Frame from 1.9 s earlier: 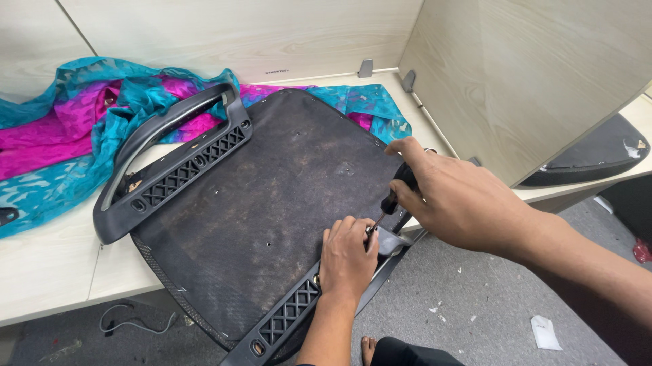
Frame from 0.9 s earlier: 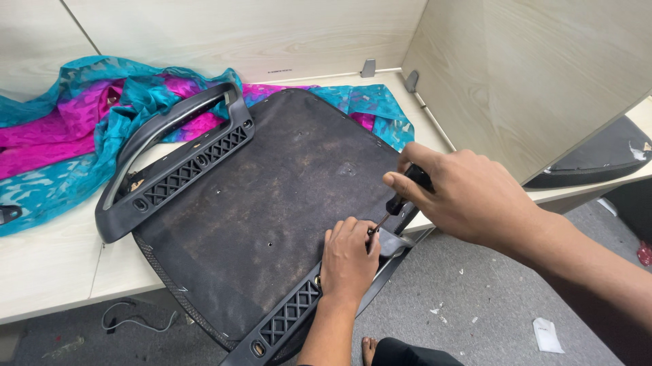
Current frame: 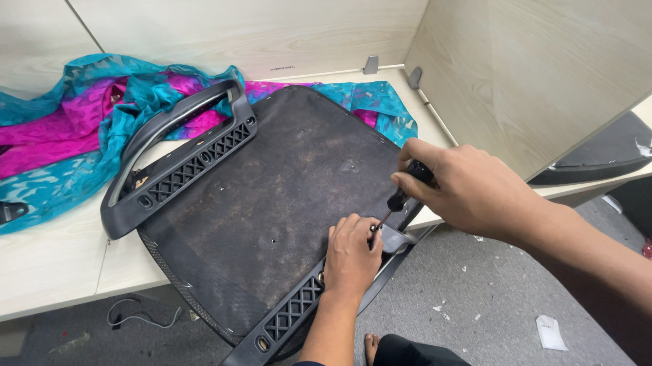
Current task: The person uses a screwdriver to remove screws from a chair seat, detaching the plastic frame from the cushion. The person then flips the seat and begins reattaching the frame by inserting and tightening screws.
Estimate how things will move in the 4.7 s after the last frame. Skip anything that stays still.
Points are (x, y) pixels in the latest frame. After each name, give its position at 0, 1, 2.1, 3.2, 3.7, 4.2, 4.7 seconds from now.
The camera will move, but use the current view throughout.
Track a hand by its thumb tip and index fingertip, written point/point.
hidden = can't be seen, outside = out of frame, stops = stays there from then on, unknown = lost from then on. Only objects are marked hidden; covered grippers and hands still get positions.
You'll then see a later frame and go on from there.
left hand: (379, 233)/(376, 227) (384, 234)/(376, 231) (386, 239)/(378, 233) (393, 242)/(369, 230) (388, 241)/(371, 236) stops
right hand: (409, 186)/(417, 178) (426, 207)/(422, 197) (414, 231)/(409, 203) stops

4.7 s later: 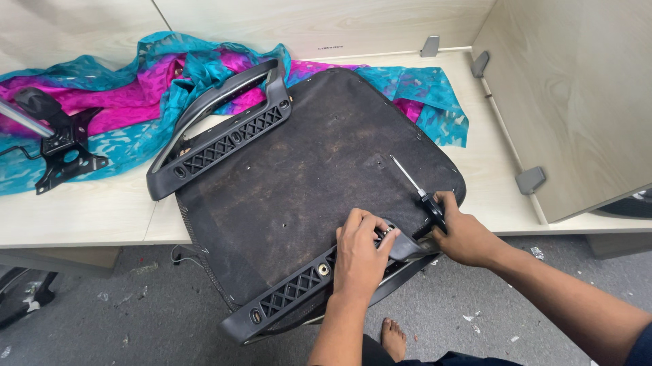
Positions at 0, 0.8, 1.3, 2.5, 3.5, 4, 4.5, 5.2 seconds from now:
black-handled screwdriver: (424, 196) (419, 198) (366, 182) (292, 170) (299, 171) (294, 167) (342, 183) (415, 237)
black plastic armrest: (329, 279) (336, 279) (313, 271) (285, 264) (285, 264) (285, 264) (285, 264) (322, 282)
silver screw: (388, 231) (353, 224) (291, 219) (137, 189) (165, 184) hidden hidden hidden
left hand: (396, 235)/(385, 233) (362, 220)/(353, 226) (287, 211)/(285, 214) (138, 191)/(142, 184) (166, 185)/(161, 175) (167, 204)/(164, 195) (201, 228)/(179, 212) (334, 306)/(307, 253)
right hand: (436, 229)/(438, 198) (434, 227)/(444, 200) (371, 210)/(376, 204) (291, 196)/(301, 194) (294, 198)/(307, 200) (286, 197)/(304, 202) (332, 218)/(344, 218) (384, 268)/(404, 277)

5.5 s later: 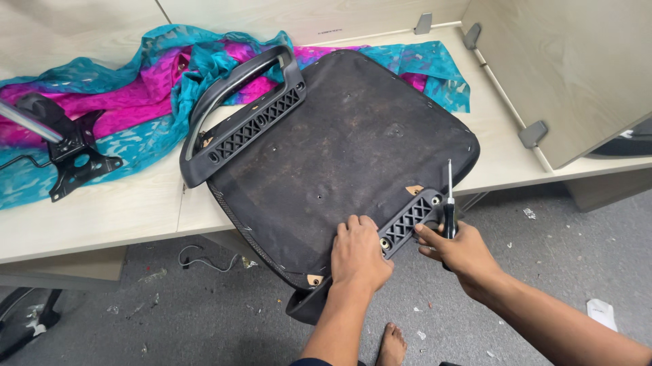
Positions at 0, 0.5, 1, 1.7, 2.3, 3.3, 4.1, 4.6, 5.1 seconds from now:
black-handled screwdriver: (449, 204) (498, 201) (546, 157) (558, 59) (558, 20) (573, 19) (579, 46) (584, 40) (535, 68)
black plastic armrest: (383, 250) (428, 249) (473, 231) (507, 166) (505, 116) (523, 56) (533, 44) (532, 44) (523, 40)
left hand: (386, 261)/(364, 228) (437, 266)/(408, 227) (488, 254)/(448, 214) (509, 190)/(507, 166) (521, 128)/(517, 111) (548, 38)/(541, 34) (589, 28)/(577, 30) (574, 38)/(572, 46) (528, 79)/(529, 59)
right hand: (419, 227)/(427, 234) (448, 218)/(464, 216) (488, 193)/(505, 186) (510, 114)/(533, 107) (522, 89)/(537, 65) (561, 69)/(551, 49) (587, 74)/(586, 68) (591, 67)/(593, 64) (539, 93)/(545, 77)

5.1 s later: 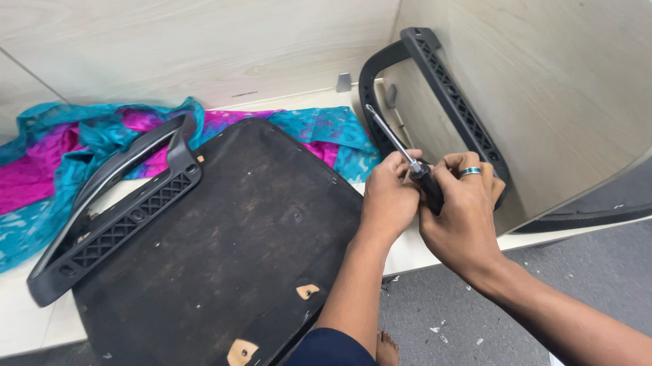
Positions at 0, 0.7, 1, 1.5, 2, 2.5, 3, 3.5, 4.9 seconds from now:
black-handled screwdriver: (419, 171) (358, 236) (355, 267) (356, 283) (392, 245) (404, 241) (399, 280) (425, 279) (379, 304)
black plastic armrest: (117, 206) (117, 206) (117, 206) (117, 206) (117, 206) (117, 206) (117, 206) (117, 206) (145, 186)
black chair seat cushion: (219, 249) (244, 246) (244, 244) (261, 238) (280, 232) (294, 228) (274, 244) (263, 250) (267, 241)
left hand: (418, 176)/(420, 153) (256, 234)/(257, 223) (155, 273)/(127, 260) (158, 294)/(148, 314) (187, 302)/(204, 319) (218, 309)/(207, 331) (174, 287)/(111, 276) (162, 247)/(120, 220) (170, 227)/(163, 227)
right hand: (426, 197)/(429, 182) (326, 265)/(355, 280) (312, 290)/(333, 307) (314, 289)/(326, 289) (352, 258)/(363, 260) (372, 254)/(376, 256) (367, 274)/(372, 282) (391, 255)/(398, 268) (349, 298)/(348, 305)

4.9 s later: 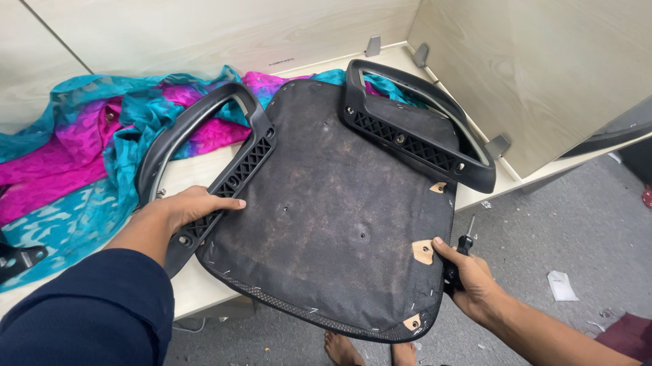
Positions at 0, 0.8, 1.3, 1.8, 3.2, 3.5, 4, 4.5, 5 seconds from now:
black-handled screwdriver: (466, 241) (487, 191) (483, 191) (484, 197) (514, 219) (539, 203) (554, 194) (531, 248) (563, 198)
black plastic armrest: (418, 124) (418, 124) (418, 124) (418, 124) (413, 91) (410, 85) (399, 84) (394, 84) (389, 78)
black plastic armrest: (207, 168) (214, 165) (219, 160) (290, 172) (315, 188) (335, 198) (356, 209) (360, 212) (378, 211)
black chair seat cushion: (334, 208) (363, 187) (359, 188) (353, 188) (369, 183) (386, 176) (394, 179) (393, 178) (403, 180)
left hand: (244, 205)/(224, 212) (253, 173)/(244, 178) (248, 132)/(248, 141) (349, 174)/(337, 179) (265, 235)/(267, 243) (296, 257)/(296, 264) (321, 279)/(307, 285) (317, 277)/(311, 270) (328, 283)/(318, 270)
right hand: (437, 241)/(430, 251) (454, 198)/(459, 206) (452, 196)/(452, 209) (450, 199)/(454, 212) (484, 220)/(484, 232) (505, 202)/(507, 211) (521, 193)/(526, 198) (506, 222)/(495, 229) (518, 206)/(532, 211)

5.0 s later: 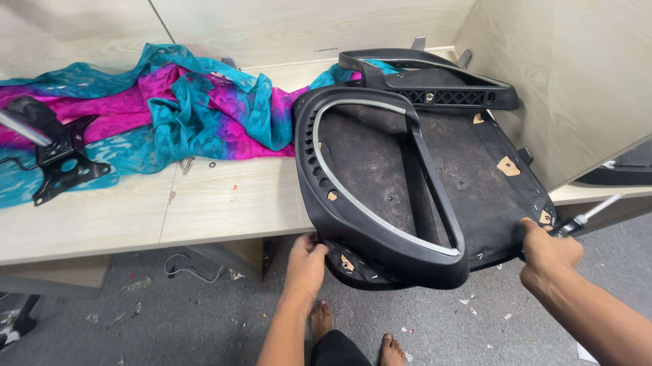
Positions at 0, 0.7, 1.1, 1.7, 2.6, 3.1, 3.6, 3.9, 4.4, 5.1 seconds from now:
black-handled screwdriver: (576, 223) (372, 105) (291, 118) (264, 162) (254, 89) (256, 111) (257, 129) (262, 137) (278, 158) (298, 122)
black plastic armrest: (379, 187) (310, 120) stops
teal and magenta cloth: (158, 110) (158, 110) (158, 110) (158, 110) (176, 93) (176, 97) (169, 100) stops
bunch of metal screws and washers: (187, 164) (187, 164) (187, 164) (187, 164) (187, 164) (187, 164) (193, 163) (187, 164) (200, 176) (190, 160)
left hand: (319, 242)/(315, 232) (242, 163)/(241, 158) (218, 161)/(222, 159) (183, 165)/(189, 169) (172, 133)/(168, 128) (180, 140)/(171, 143) (196, 137)/(202, 129) (216, 162)/(206, 140) (220, 172)/(222, 156) (237, 157)/(245, 149)
right hand: (527, 223)/(540, 231) (358, 126)/(369, 131) (289, 130)/(298, 140) (262, 166)/(271, 160) (250, 88)/(256, 89) (250, 112)/(266, 110) (255, 132)/(269, 132) (257, 139)/(273, 139) (270, 169)/(287, 167) (290, 136)/(303, 146)

